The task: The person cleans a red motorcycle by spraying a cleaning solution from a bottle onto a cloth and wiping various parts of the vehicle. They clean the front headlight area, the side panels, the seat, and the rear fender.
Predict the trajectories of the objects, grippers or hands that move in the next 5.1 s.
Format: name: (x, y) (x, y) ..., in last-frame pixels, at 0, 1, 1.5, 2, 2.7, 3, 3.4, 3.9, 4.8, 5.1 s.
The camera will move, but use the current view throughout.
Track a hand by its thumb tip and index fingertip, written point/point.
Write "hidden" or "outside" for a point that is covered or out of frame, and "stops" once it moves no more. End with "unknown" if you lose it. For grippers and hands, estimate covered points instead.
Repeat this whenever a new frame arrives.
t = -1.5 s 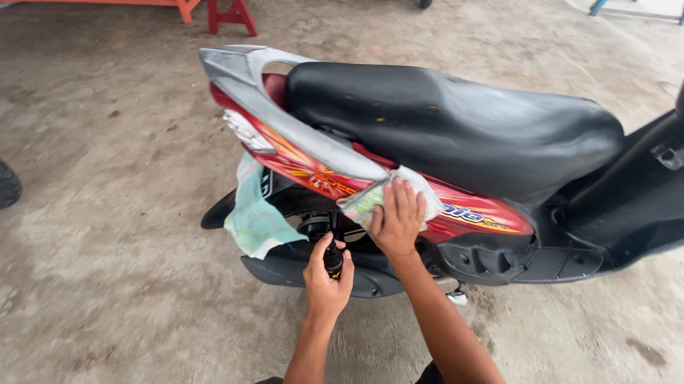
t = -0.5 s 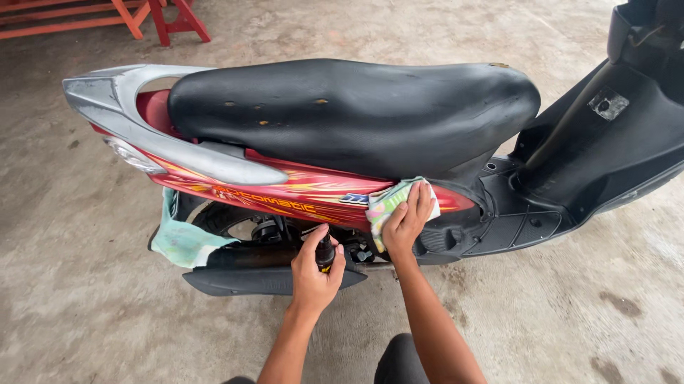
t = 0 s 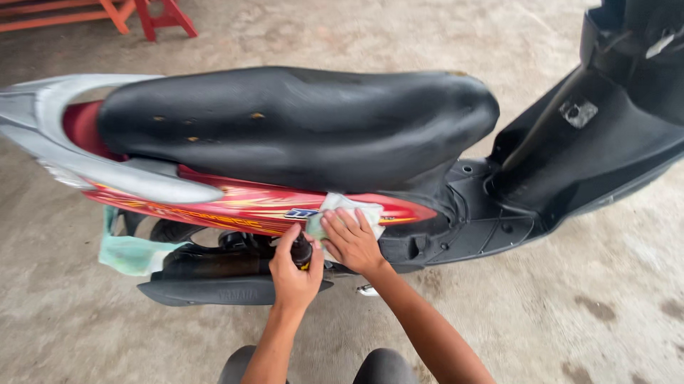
small black spray bottle: (301, 254) (337, 227) (343, 220) (323, 247) (315, 257) (301, 260) (287, 268) (286, 290) (330, 281) (377, 269)
white, green and pink patterned cloth: (346, 217) (410, 212) (421, 203) (413, 214) (394, 215) (333, 223) (388, 220) (307, 229) (388, 219) (421, 256)
left hand: (318, 246)/(296, 228) (354, 223)/(343, 203) (359, 219)/(343, 199) (336, 237)/(312, 224) (327, 246)/(304, 236) (315, 249)/(289, 239) (300, 254)/(273, 245) (297, 275)/(272, 273) (342, 270)/(321, 259) (388, 262)/(377, 242)
right hand: (334, 242)/(337, 218) (410, 214)/(430, 196) (394, 224)/(421, 194) (391, 229)/(418, 195) (376, 230)/(395, 202) (318, 244)/(322, 213) (375, 216)/(397, 196) (301, 245)/(282, 226) (378, 225)/(400, 203) (430, 249)/(415, 241)

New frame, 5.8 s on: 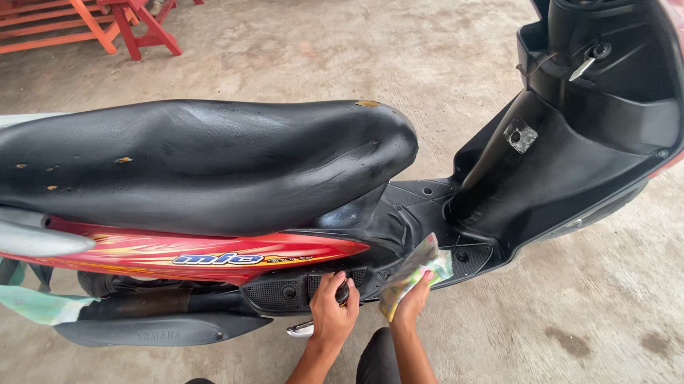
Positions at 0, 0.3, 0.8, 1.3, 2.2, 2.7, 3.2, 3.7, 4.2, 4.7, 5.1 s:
small black spray bottle: (342, 294) (342, 291) (296, 291) (291, 286) (307, 284) (311, 283) (345, 281) (360, 286) (374, 283) (397, 270) (398, 266)
white, green and pink patterned cloth: (416, 273) (410, 249) (357, 214) (329, 222) (353, 221) (372, 202) (403, 239) (409, 237) (403, 254) (412, 261) (410, 242)
left hand: (352, 282)/(340, 273) (355, 281)/(342, 268) (312, 277)/(291, 265) (308, 277)/(281, 266) (323, 277)/(307, 259) (326, 282)/(312, 261) (358, 280)/(349, 258) (375, 283)/(364, 260) (387, 279)/(376, 258) (410, 268)/(401, 247) (409, 261)/(399, 243)
right hand: (432, 274)/(418, 265) (423, 250)/(415, 242) (355, 209)/(381, 192) (303, 229)/(318, 217) (350, 224)/(361, 203) (372, 200)/(385, 181) (403, 232)/(400, 225) (410, 224)/(408, 221) (404, 245)/(407, 233) (411, 250)/(407, 253) (413, 245)/(406, 238)

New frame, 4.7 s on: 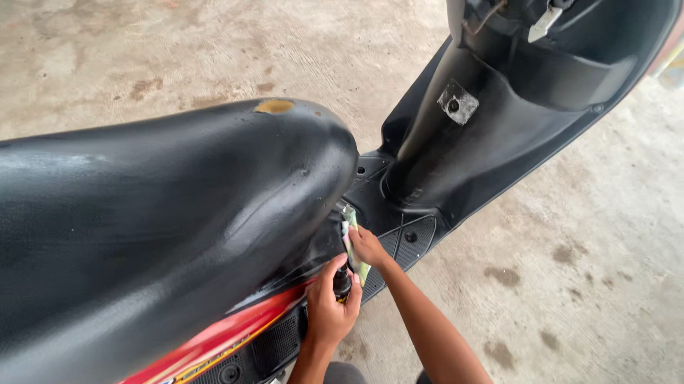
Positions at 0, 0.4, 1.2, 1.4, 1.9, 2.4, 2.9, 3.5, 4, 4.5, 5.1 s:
small black spray bottle: (341, 283) (341, 273) (336, 290) (340, 268) (348, 273) (349, 277) (347, 287) (347, 265) (354, 266) (362, 266) (364, 266)
white, green and pink patterned cloth: (353, 239) (349, 222) (337, 195) (332, 189) (328, 207) (331, 219) (331, 219) (360, 204) (362, 224) (406, 225) (372, 230)
left hand: (356, 275)/(343, 254) (353, 264)/(339, 244) (349, 279)/(326, 266) (352, 258)/(330, 243) (357, 258)/(339, 247) (356, 259)/(338, 252) (353, 264)/(334, 275) (354, 248)/(335, 243) (361, 251)/(342, 245) (365, 253)/(354, 238) (370, 254)/(359, 238)
right hand: (350, 227)/(346, 230) (352, 226)/(344, 217) (338, 204)/(335, 192) (333, 195)/(331, 181) (318, 223)/(312, 196) (321, 241)/(312, 210) (310, 243)/(308, 233) (356, 190)/(350, 177) (358, 218)/(358, 201) (416, 221)/(407, 219) (365, 236)/(361, 221)

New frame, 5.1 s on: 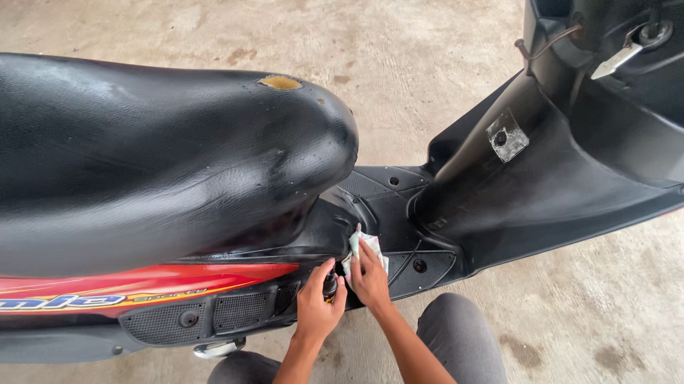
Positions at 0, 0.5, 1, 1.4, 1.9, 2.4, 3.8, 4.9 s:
small black spray bottle: (330, 286) (327, 285) (322, 299) (333, 310) (332, 306) (312, 319) (261, 352) outside
white, green and pink patterned cloth: (364, 254) (376, 205) (369, 288) (404, 275) (412, 237) (339, 242) (324, 251) (246, 326)
left hand: (341, 276)/(333, 257) (341, 276)/(328, 258) (338, 287)/(317, 270) (350, 300)/(332, 283) (348, 295)/(329, 278) (327, 302)/(296, 305) (270, 331)/(251, 331) outside
right hand: (355, 258)/(357, 242) (365, 208)/(366, 194) (358, 294)/(361, 275) (396, 279)/(403, 264) (421, 235)/(418, 228) (335, 251)/(335, 230) (319, 263)/(327, 236) (238, 357)/(257, 302)

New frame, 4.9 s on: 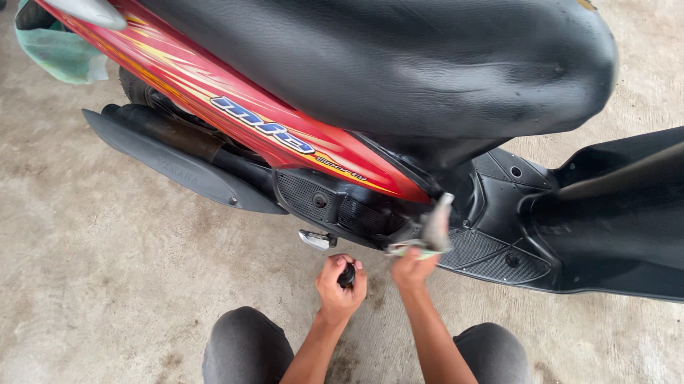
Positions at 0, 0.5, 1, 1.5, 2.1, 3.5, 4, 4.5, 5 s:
small black spray bottle: (346, 275) (301, 273) (300, 274) (304, 272) (304, 268) (306, 265) (309, 269) (314, 267) (317, 266)
white, green and pink patterned cloth: (424, 233) (354, 221) (372, 213) (323, 198) (341, 212) (347, 215) (373, 222) (366, 246) (402, 230)
left hand: (357, 262)/(341, 257) (314, 261)/(287, 255) (315, 260)/(287, 256) (320, 259)/(290, 256) (322, 257)/(293, 254) (321, 256)/(294, 252) (323, 257)/(296, 253) (329, 258)/(304, 253) (333, 259)/(309, 252)
right hand: (414, 251)/(436, 219) (331, 239)/(353, 207) (350, 242)/(362, 200) (294, 218)/(296, 182) (324, 227)/(319, 199) (324, 229)/(323, 204) (362, 234)/(380, 207) (372, 261)/(374, 246) (381, 218)/(409, 218)

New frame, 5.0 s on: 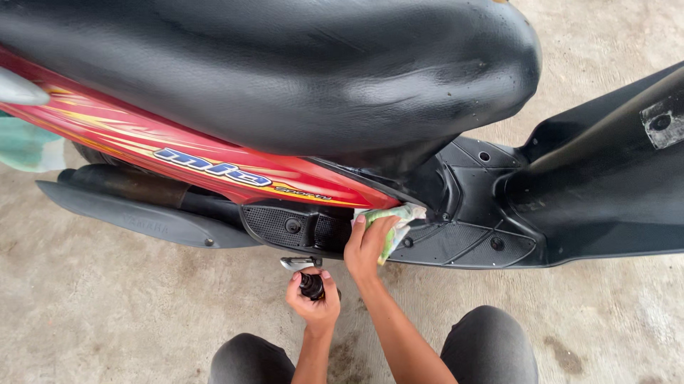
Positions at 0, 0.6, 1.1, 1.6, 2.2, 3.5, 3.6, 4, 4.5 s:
small black spray bottle: (311, 287) (308, 282) (336, 267) (324, 260) (283, 274) (283, 283) (291, 279) (269, 282) (198, 315)
white, green and pink patterned cloth: (388, 226) (376, 229) (390, 237) (376, 222) (346, 228) (422, 229) (425, 230) (380, 219) (224, 232)
left hand: (326, 274)/(299, 275) (322, 270)/(295, 270) (342, 249)/(320, 249) (333, 248)/(313, 243) (295, 261)/(270, 256) (291, 274)/(272, 261) (300, 273)/(283, 259) (283, 275)/(261, 259) (193, 298)/(148, 310)
right hand: (365, 219)/(392, 212) (358, 236)/(383, 218) (367, 228)/(402, 218) (363, 233)/(376, 214) (326, 239)/(331, 223) (430, 256)/(423, 238) (432, 257)/(425, 237) (384, 233)/(375, 232) (215, 258)/(202, 242)

